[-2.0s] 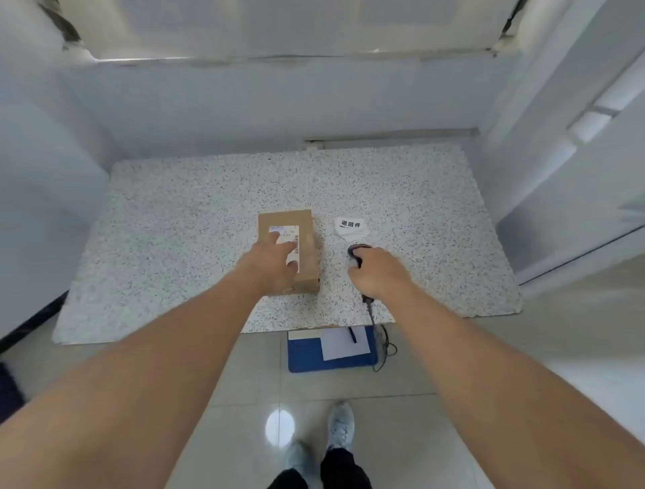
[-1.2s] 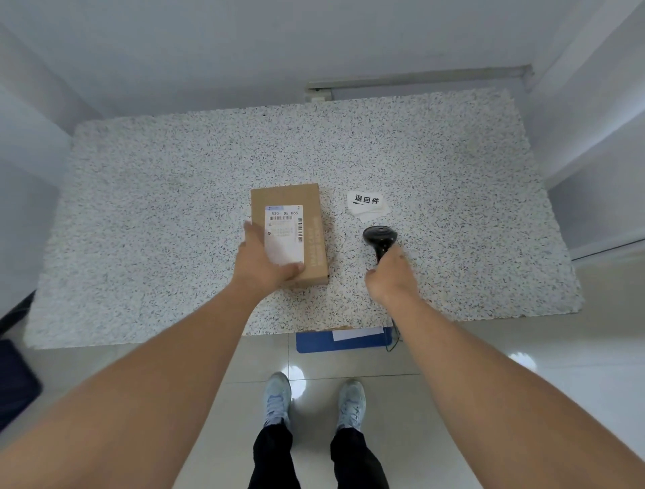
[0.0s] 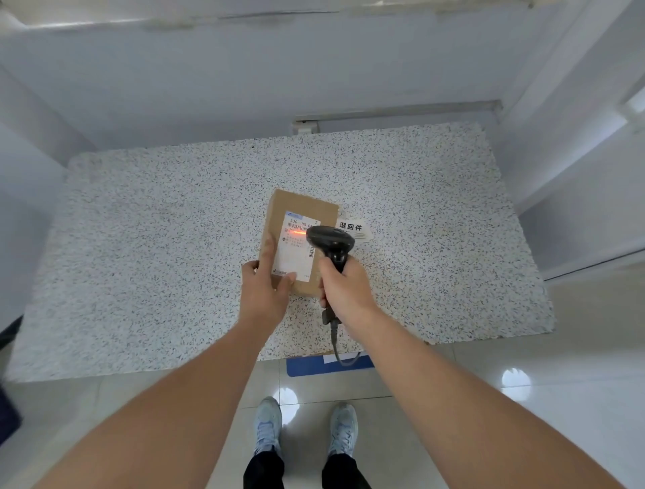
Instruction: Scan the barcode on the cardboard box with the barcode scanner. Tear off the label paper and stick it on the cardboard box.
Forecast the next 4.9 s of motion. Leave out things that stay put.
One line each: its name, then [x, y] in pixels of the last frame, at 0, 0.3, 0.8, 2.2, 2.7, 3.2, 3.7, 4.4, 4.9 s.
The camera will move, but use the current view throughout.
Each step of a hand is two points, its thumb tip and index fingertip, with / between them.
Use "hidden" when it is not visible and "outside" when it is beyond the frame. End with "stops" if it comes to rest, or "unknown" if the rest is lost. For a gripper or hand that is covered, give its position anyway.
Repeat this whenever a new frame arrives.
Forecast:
brown cardboard box: [299, 243] [299, 242] [300, 242] [283, 247] [277, 249] stops
black barcode scanner: [334, 258] [333, 255] [333, 253] [373, 273] [376, 282] [374, 277] [373, 289] stops
left hand: [289, 271]/[264, 233] [289, 270]/[264, 231] [291, 270]/[266, 231] [277, 274]/[248, 244] [273, 277]/[243, 250] [283, 267]/[259, 238] [332, 226]/[331, 204] [338, 234]/[335, 230] [339, 216]/[339, 215]
right hand: [320, 259]/[319, 270] [319, 258]/[317, 267] [319, 254]/[317, 268] [362, 278]/[371, 280] [362, 285]/[370, 289] [369, 252]/[393, 257] [373, 231]/[367, 218] [369, 227]/[371, 226] [377, 216]/[372, 216]

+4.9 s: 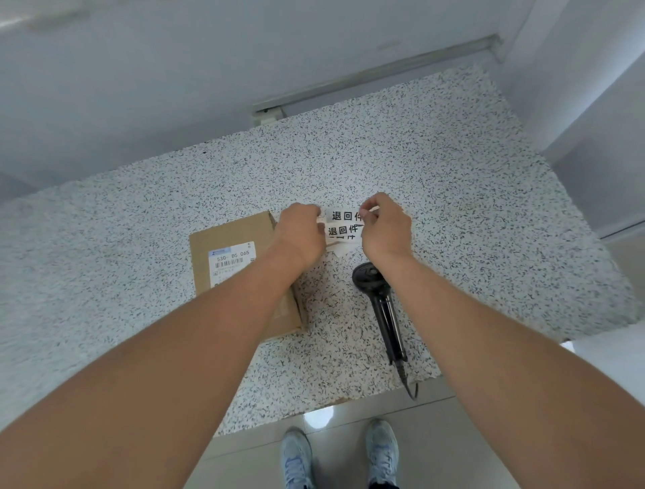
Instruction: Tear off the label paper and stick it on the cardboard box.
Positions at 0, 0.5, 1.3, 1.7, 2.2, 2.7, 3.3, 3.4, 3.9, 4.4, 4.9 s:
white label sticker with black characters: [347, 216] [330, 218] [255, 179] [228, 184] [175, 210] [158, 269] [168, 265] [171, 262] [181, 245] [189, 241] [196, 236]
left hand: [319, 220]/[320, 217] [304, 217]/[303, 225] [209, 220]/[220, 214] [175, 230]/[189, 231] [132, 242]/[150, 241] [124, 282]/[146, 272] [136, 290]/[158, 273] [134, 286]/[158, 273] [144, 268]/[164, 270] [162, 256]/[174, 261] [171, 241]/[181, 266]
right hand: [369, 209]/[363, 210] [343, 209]/[349, 193] [254, 194]/[263, 167] [230, 205]/[241, 173] [149, 233]/[167, 211] [135, 292]/[154, 271] [159, 286]/[174, 270] [171, 282]/[176, 266] [187, 267]/[197, 261] [180, 257]/[204, 259] [188, 256]/[214, 263]

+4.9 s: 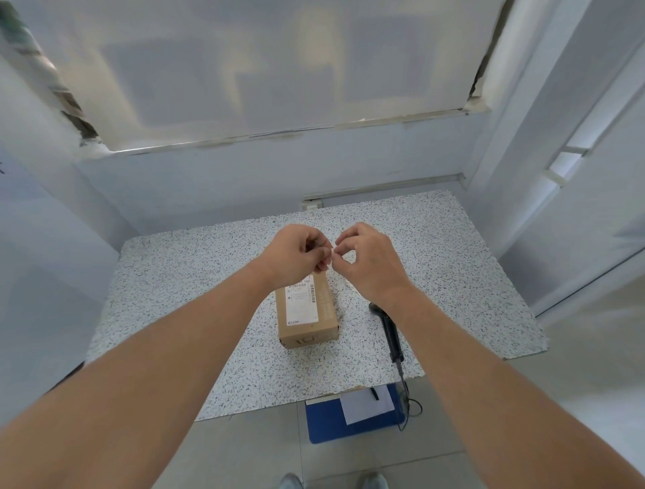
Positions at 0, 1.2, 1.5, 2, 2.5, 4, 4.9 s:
white label sticker with black characters: [334, 249] [333, 251] [334, 255] [322, 270] [312, 284] [294, 265] [294, 264]
small white backing paper strip: hidden hidden [324, 257] hidden hidden [259, 334] [259, 334]
left hand: [323, 250]/[326, 259] [323, 249]/[326, 255] [313, 256]/[317, 260] [249, 284]/[244, 296] [249, 299]/[245, 308] [280, 264]/[282, 268] [280, 263]/[281, 267]
right hand: [331, 255]/[336, 260] [332, 250]/[335, 257] [337, 252]/[338, 259] [325, 267]/[326, 279] [305, 284]/[307, 293] [305, 263]/[310, 259] [307, 258]/[308, 259]

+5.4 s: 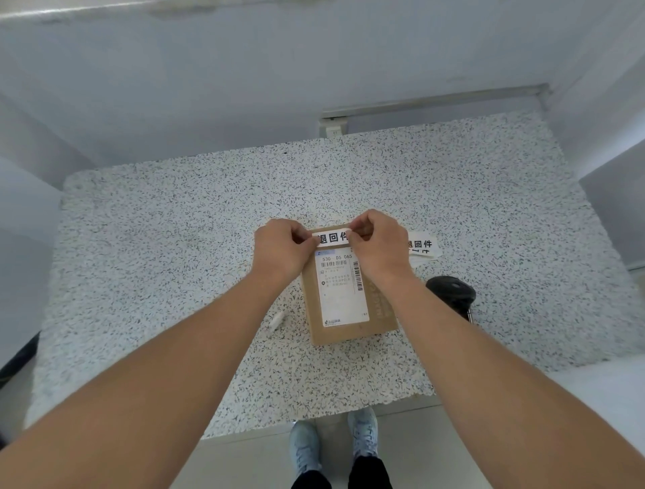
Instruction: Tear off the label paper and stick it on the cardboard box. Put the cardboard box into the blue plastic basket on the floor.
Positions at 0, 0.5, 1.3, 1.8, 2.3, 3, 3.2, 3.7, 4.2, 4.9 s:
brown cardboard box: [347, 285] [347, 285] [347, 285] [347, 285] [347, 285] [347, 285] [347, 284] [344, 284] [340, 268] [336, 106]
white label sticker with black characters: [333, 238] [333, 237] [333, 238] [332, 237] [335, 238] [336, 239] [336, 240] [337, 242] [333, 221] hidden
left hand: [316, 238]/[313, 242] [316, 238]/[314, 241] [316, 239]/[310, 239] [313, 228]/[303, 236] [319, 237]/[300, 241] [309, 250]/[293, 242] [323, 276]/[298, 243] [336, 319]/[316, 277] [329, 310]/[306, 261] [269, 270]/outside
right hand: [349, 233]/[351, 230] [347, 232]/[348, 231] [345, 229]/[357, 223] [342, 227]/[358, 221] [341, 235]/[360, 227] [368, 239]/[369, 229] [358, 256]/[364, 238] [359, 304]/[363, 267] [355, 298]/[373, 248] [369, 235]/outside

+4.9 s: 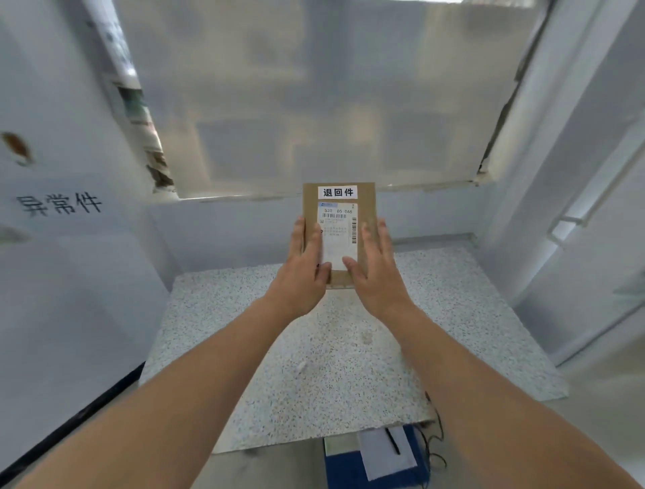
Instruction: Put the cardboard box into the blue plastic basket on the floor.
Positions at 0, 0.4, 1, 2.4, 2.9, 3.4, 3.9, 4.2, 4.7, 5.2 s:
brown cardboard box: [340, 235] [351, 216] [236, 302] hidden hidden hidden hidden outside outside outside
white label sticker with black characters: [338, 193] [345, 160] [186, 198] hidden hidden hidden hidden outside outside outside
left hand: [327, 261]/[313, 221] [339, 254]/[317, 201] [229, 369]/[152, 283] unknown
right hand: [345, 255]/[368, 221] [360, 240]/[384, 195] [262, 333]/[278, 235] unknown

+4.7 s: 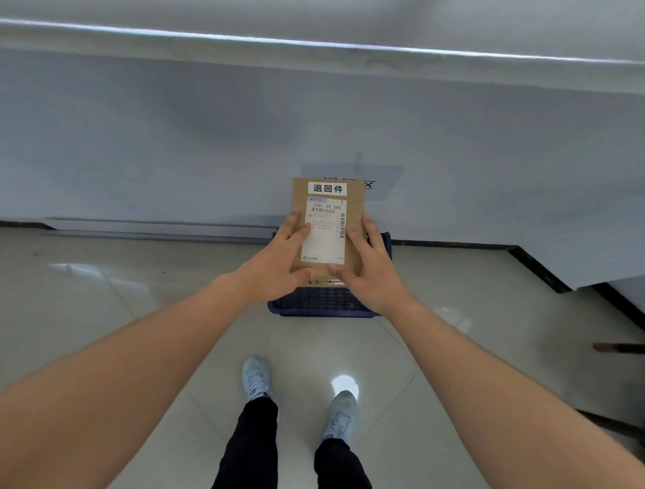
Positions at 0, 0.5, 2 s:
brown cardboard box: [328, 231] [312, 250] [304, 266]
white label sticker with black characters: [328, 189] [315, 223] [305, 249]
left hand: [315, 270]/[304, 220] [299, 276]/[299, 242] [296, 284]/[297, 259]
right hand: [330, 266]/[348, 222] [313, 277]/[331, 245] [310, 286]/[316, 260]

